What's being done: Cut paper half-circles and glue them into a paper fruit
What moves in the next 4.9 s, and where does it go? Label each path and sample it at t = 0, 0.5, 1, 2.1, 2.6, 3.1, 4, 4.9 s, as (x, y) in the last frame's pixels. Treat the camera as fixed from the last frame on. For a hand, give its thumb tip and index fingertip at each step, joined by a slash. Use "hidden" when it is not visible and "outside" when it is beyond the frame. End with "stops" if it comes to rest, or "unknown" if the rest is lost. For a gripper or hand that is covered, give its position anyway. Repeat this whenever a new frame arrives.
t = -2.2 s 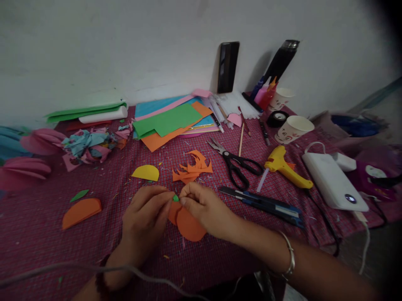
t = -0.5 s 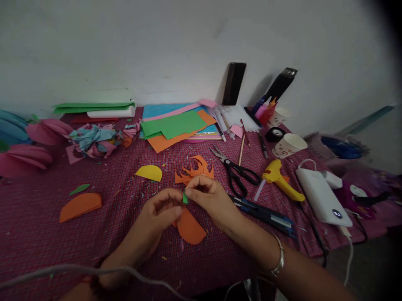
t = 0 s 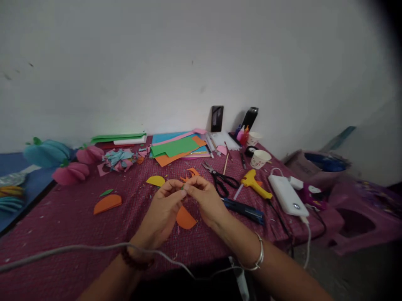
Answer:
small curled green paper strip: (184, 188) (187, 202) (184, 203) (190, 212) (187, 205) (186, 210) (194, 215) (181, 203)
left hand: (190, 190)/(183, 187) (186, 206)/(177, 205) (184, 207)/(179, 202) (189, 218)/(191, 226) (190, 209)/(190, 214) (190, 213)/(194, 217) (195, 222)/(195, 231) (178, 212)/(181, 224)
right hand: (185, 187)/(188, 188) (191, 196)/(196, 201) (189, 195)/(193, 200) (199, 219)/(194, 228) outside unknown

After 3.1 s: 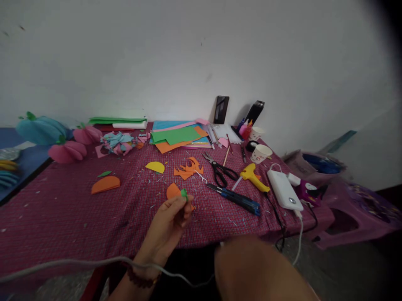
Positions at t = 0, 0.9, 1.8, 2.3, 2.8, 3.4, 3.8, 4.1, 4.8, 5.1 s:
small curled green paper strip: (184, 194) (192, 200) (179, 187) (181, 170) (183, 170) (182, 171) (178, 174) (178, 174) (160, 171) (159, 170)
green paper leaf: (105, 174) (105, 174) (105, 174) (106, 174) (102, 170) (171, 175) (172, 176) (171, 175) (148, 174) (148, 172)
left hand: (188, 197)/(191, 201) (193, 206)/(193, 214) (177, 196)/(179, 208) (105, 170)/(102, 170) (106, 169)/(99, 172) (174, 174)/(171, 181) (175, 175)/(174, 180) (176, 176)/(175, 177) (161, 174)/(157, 175) (160, 173)/(156, 175)

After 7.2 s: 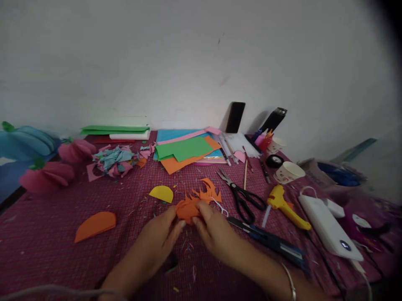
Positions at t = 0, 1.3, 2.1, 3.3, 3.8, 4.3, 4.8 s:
orange paper half-circle: (187, 210) (191, 225) (192, 208) (188, 214) (199, 232) (195, 233) (196, 239)
stack of orange paper half-circles: (188, 212) (193, 229) (194, 209) (189, 214) (201, 233) (198, 235) (199, 240)
left hand: (183, 220)/(188, 218) (186, 215)/(181, 225) (190, 217)/(189, 223) (191, 219)/(187, 228) (193, 225)/(185, 233) (190, 225)/(193, 225) (194, 226)/(199, 233)
right hand: (195, 219)/(190, 218) (196, 217)/(194, 214) (202, 215)/(197, 200) (194, 221)/(188, 217) (207, 238)/(203, 231) (210, 270)/(202, 262) (208, 268)/(202, 265)

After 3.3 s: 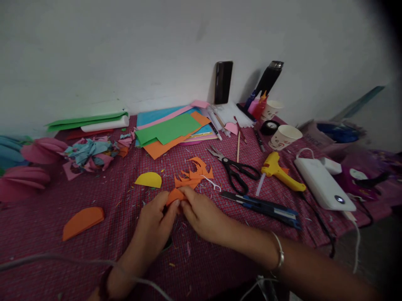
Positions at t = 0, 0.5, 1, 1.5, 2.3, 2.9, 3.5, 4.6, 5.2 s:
orange paper half-circle: (176, 196) (189, 212) (187, 213) (189, 218) (188, 213) (187, 209) (188, 210) stops
stack of orange paper half-circles: (176, 197) (190, 214) (188, 215) (189, 220) (191, 221) (195, 227) (194, 238) (180, 246) (192, 246)
left hand: (178, 201)/(175, 210) (181, 207)/(174, 216) (180, 207)/(183, 206) (183, 207)/(190, 213) (183, 216)/(188, 223) (189, 230)/(201, 229) (179, 235)/(194, 232) (167, 239)/(182, 229) (178, 243)/(193, 241)
right hand: (183, 202)/(176, 200) (198, 216)/(193, 210) (204, 244)/(196, 237) (202, 242)/(197, 240) (200, 248)/(195, 239) (202, 253)/(200, 246) (209, 234)/(199, 231) (223, 211)/(211, 205) (282, 173)/(284, 174)

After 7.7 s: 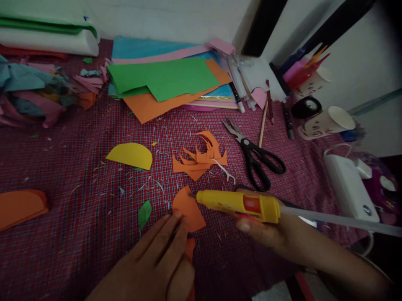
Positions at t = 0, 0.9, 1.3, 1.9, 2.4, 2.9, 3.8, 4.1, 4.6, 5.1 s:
yellow hot glue gun: (241, 207) (244, 212) (253, 222) (262, 238) (262, 239) (244, 213) (231, 210) (230, 211) (232, 219) (238, 229)
left hand: (184, 266)/(183, 256) (179, 259)/(185, 246) (183, 264)/(183, 255) (181, 261)/(182, 260) (186, 270)/(187, 255) (184, 272)/(185, 255) (185, 276)/(184, 264) (185, 278)/(185, 263) (179, 281)/(180, 270) (179, 278)/(183, 269)
right hand: (232, 221)/(225, 210) (238, 231)/(228, 213) (248, 242)/(236, 220) (256, 257)/(240, 227) (256, 260)/(239, 235) (234, 228)/(223, 218) (222, 224)/(215, 220) (222, 227)/(216, 222) (223, 238)/(214, 222) (231, 252)/(223, 233)

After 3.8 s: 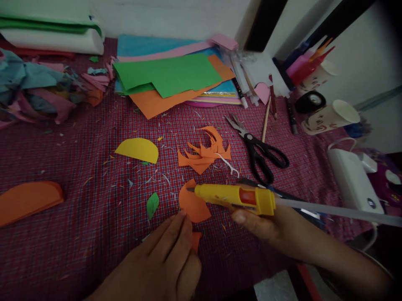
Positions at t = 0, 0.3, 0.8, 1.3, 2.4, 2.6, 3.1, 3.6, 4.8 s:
yellow hot glue gun: (237, 198) (236, 200) (237, 208) (243, 217) (265, 221) (263, 223) (260, 224) (255, 224) (239, 209)
left hand: (193, 261)/(191, 252) (193, 262)/(192, 251) (188, 264)/(187, 257) (188, 262)/(190, 256) (187, 266)/(187, 261) (188, 266)/(187, 259) (186, 260)/(187, 258) (186, 265)/(189, 259) (184, 261)/(188, 257)
right hand: (228, 212)/(221, 210) (228, 216)/(222, 212) (229, 226)/(220, 212) (237, 239)/(228, 223) (261, 241)/(246, 217) (257, 242)/(245, 227) (254, 243)/(251, 244) (251, 242)/(240, 228) (230, 227)/(222, 219)

